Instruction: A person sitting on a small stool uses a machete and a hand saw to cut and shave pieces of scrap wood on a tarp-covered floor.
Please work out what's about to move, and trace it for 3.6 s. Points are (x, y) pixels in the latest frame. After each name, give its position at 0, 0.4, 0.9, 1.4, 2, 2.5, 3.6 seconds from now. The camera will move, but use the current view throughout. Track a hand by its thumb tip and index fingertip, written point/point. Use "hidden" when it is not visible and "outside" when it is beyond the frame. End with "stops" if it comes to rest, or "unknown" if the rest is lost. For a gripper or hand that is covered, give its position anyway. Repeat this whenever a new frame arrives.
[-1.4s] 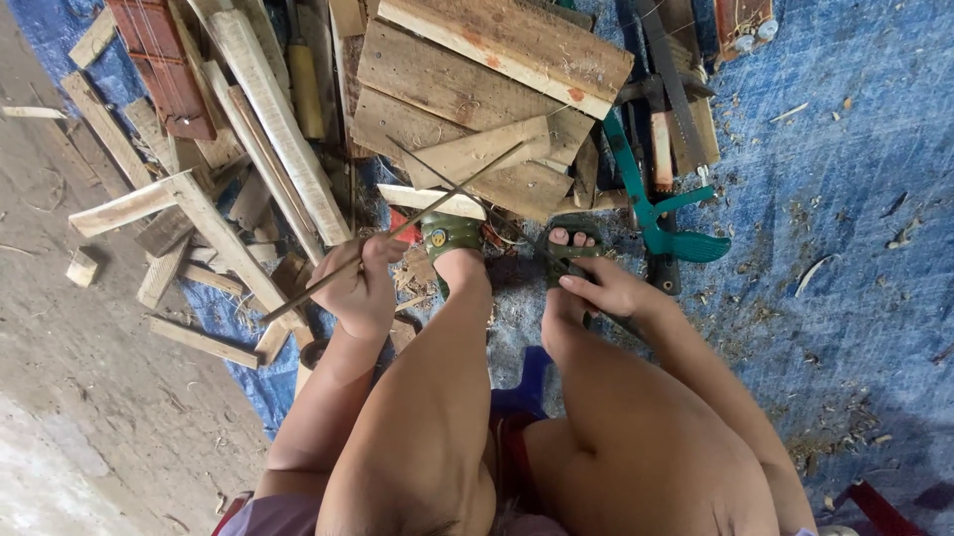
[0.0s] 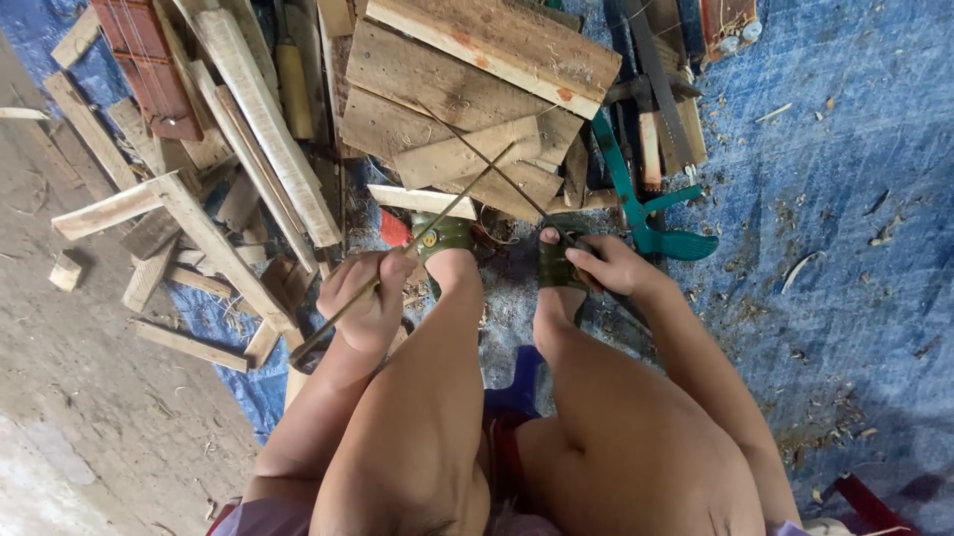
dark hooked machete: (540, 213) (519, 244) (522, 257) (542, 222) (528, 261) (532, 221) (523, 202)
left hand: (400, 256)/(406, 272) (403, 258)/(405, 267) (410, 262)/(414, 270) (417, 263)/(415, 258) (418, 263)/(415, 260) (424, 270)/(417, 262) (367, 298)/(389, 268)
right hand: (567, 248)/(580, 280) (553, 274)/(567, 290) (548, 285)/(565, 298) (561, 261)/(575, 288) (555, 275)/(572, 298) (561, 263)/(577, 291) (582, 260)/(592, 272)

